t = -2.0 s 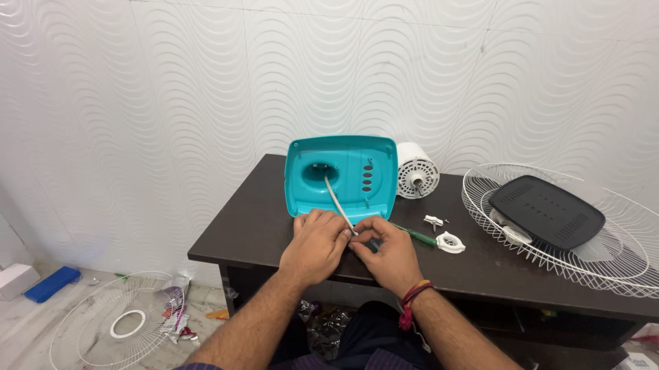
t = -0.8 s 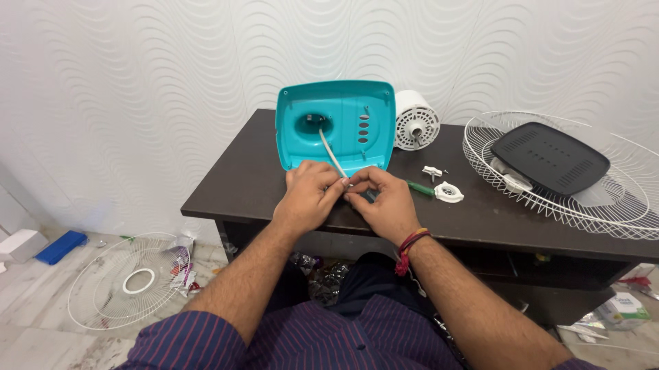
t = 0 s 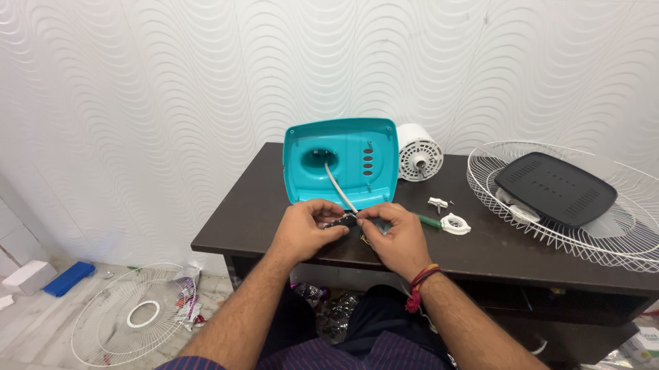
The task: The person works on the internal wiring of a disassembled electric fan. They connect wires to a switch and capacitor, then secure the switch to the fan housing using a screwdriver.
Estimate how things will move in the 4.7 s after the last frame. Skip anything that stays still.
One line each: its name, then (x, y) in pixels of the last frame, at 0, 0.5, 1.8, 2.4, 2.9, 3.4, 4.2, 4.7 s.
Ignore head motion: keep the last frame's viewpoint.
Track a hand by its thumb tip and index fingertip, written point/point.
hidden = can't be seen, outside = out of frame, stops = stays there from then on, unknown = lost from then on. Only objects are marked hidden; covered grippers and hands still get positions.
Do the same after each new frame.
left hand: (347, 230)/(342, 212) (349, 235)/(343, 217) (349, 234)/(345, 218) (348, 232)/(351, 218) (345, 223)/(346, 223) (349, 227)/(341, 227) (350, 224)/(347, 228) (345, 225)/(345, 222)
right hand: (362, 223)/(360, 216) (362, 224)/(360, 220) (359, 227)/(358, 221) (358, 228)/(360, 220) (352, 234)/(358, 227) stops

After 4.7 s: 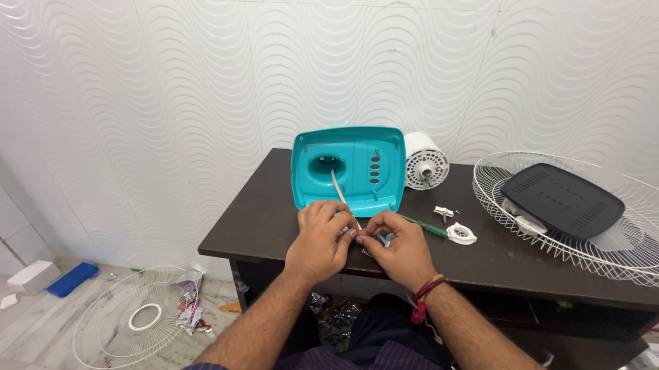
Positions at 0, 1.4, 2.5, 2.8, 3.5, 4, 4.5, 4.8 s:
left hand: (353, 232)/(353, 228) (356, 229)/(356, 230) (342, 242)/(341, 230) (341, 243)/(342, 229) (342, 245)/(347, 231) stops

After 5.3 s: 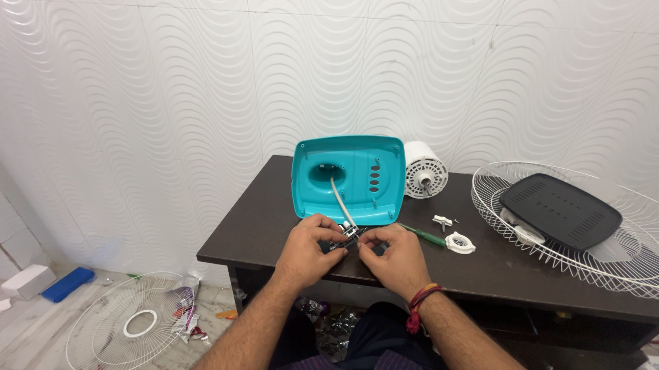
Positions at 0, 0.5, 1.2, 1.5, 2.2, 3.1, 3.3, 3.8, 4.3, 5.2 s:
white sleeved wire bundle: (341, 203) (340, 203) (340, 204) (339, 204) (339, 204) (334, 202) (335, 203) (337, 204) (340, 204) (356, 201)
left hand: (345, 253)/(346, 239) (345, 254)/(348, 240) (344, 255)/(346, 235) (345, 254)/(348, 234) (344, 253)/(351, 235) (348, 254)/(354, 234) (345, 255)/(341, 225) (346, 257)/(342, 231) (348, 258)/(345, 233) (349, 256)/(336, 222)
right hand: (362, 247)/(362, 243) (360, 246)/(361, 242) (359, 245)/(360, 238) (358, 244)/(361, 237) (359, 245)/(359, 233) (360, 245)/(358, 232) (359, 247)/(357, 233) (359, 246)/(360, 242) (361, 245)/(362, 244) (434, 220)/(435, 217)

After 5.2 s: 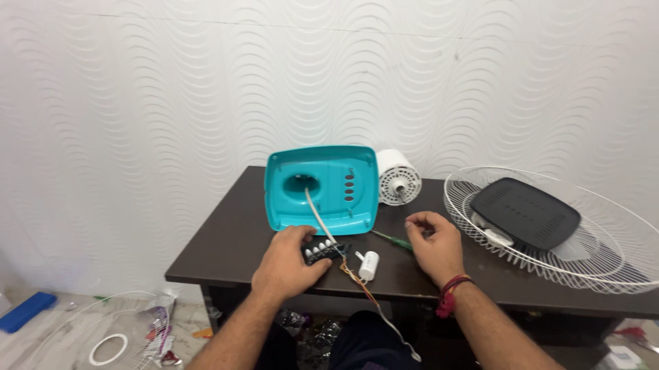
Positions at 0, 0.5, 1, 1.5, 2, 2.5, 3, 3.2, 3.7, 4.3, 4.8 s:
teal fan base housing: (321, 190) (321, 190) (321, 190) (321, 190) (327, 193) (334, 189) (324, 199) (328, 200) (340, 204) stops
black push-button switch: (323, 252) (311, 239) (323, 237) (353, 223) (368, 222) (354, 230) (351, 235) (347, 235) (343, 237) (338, 241) (331, 238)
white cylindrical capacitor: (369, 265) (366, 262) (371, 264) (372, 266) (374, 268) (359, 265) (353, 268) (354, 270) (360, 281) stops
left hand: (327, 263)/(313, 230) (316, 251)/(305, 229) (318, 250)/(310, 224) (316, 230)/(318, 198) (273, 216)/(265, 207) (312, 206)/(291, 186) (299, 228)/(294, 204) (307, 236)/(305, 216) (318, 232)/(316, 222) (323, 238)/(321, 229) (322, 234)/(319, 228)
right hand: (408, 224)/(409, 221) (352, 275)/(354, 245) (357, 241)/(365, 215) (350, 238)/(358, 221) (358, 231)/(367, 216) (357, 242)/(362, 226) (355, 242)/(353, 226) (358, 244)/(355, 228) (358, 245)/(348, 227) (347, 252)/(342, 229) (316, 270)/(324, 223)

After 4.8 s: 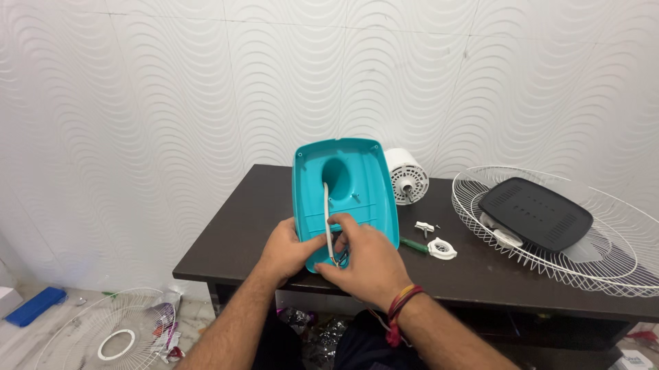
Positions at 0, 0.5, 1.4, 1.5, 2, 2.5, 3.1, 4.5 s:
teal fan base housing: (344, 205) (344, 204) (344, 206) (344, 206) (341, 206) (335, 200) (336, 196) (331, 199)
black push-button switch: (337, 238) (350, 235) (346, 239) (341, 240) (345, 237) (334, 232) (340, 230) (335, 231)
white cylindrical capacitor: (365, 281) (365, 277) (358, 278) (352, 282) (356, 270) (360, 278) (367, 271) (362, 265)
white sleeved wire bundle: (327, 220) (327, 221) (337, 215) (334, 215) (348, 182) (344, 206) stops
left hand: (327, 234)/(324, 228) (327, 235)/(323, 222) (327, 240)/(323, 225) (328, 239)/(323, 225) (326, 239)/(324, 222) (321, 230)/(306, 208) (322, 230)/(297, 209) (326, 236)/(299, 217)
right hand: (322, 270)/(329, 224) (343, 295)/(345, 247) (362, 246)/(352, 217) (350, 248)/(336, 232) (351, 197)/(348, 189) (343, 234)/(347, 228) (355, 279)/(351, 263) (358, 266)/(360, 237)

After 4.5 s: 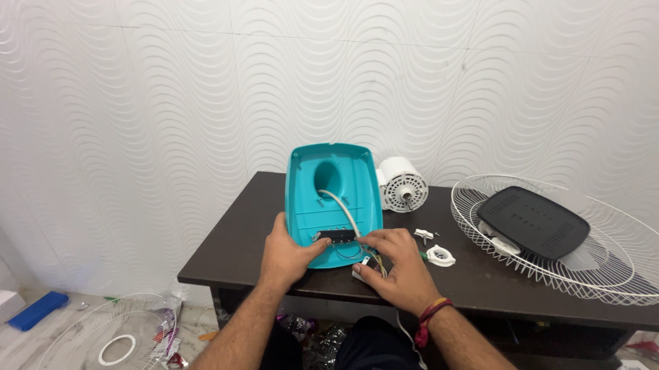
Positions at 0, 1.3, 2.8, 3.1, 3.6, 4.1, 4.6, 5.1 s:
small screw: (438, 234) (438, 234) (441, 234) (400, 210) (320, 239) hidden hidden hidden
right hand: (359, 271)/(360, 242) (447, 263)/(446, 260) (452, 240)/(444, 236) (403, 217)/(400, 208) (324, 242)/(331, 223) (322, 240)/(327, 218) (323, 236)/(324, 215) (328, 235)/(328, 217)

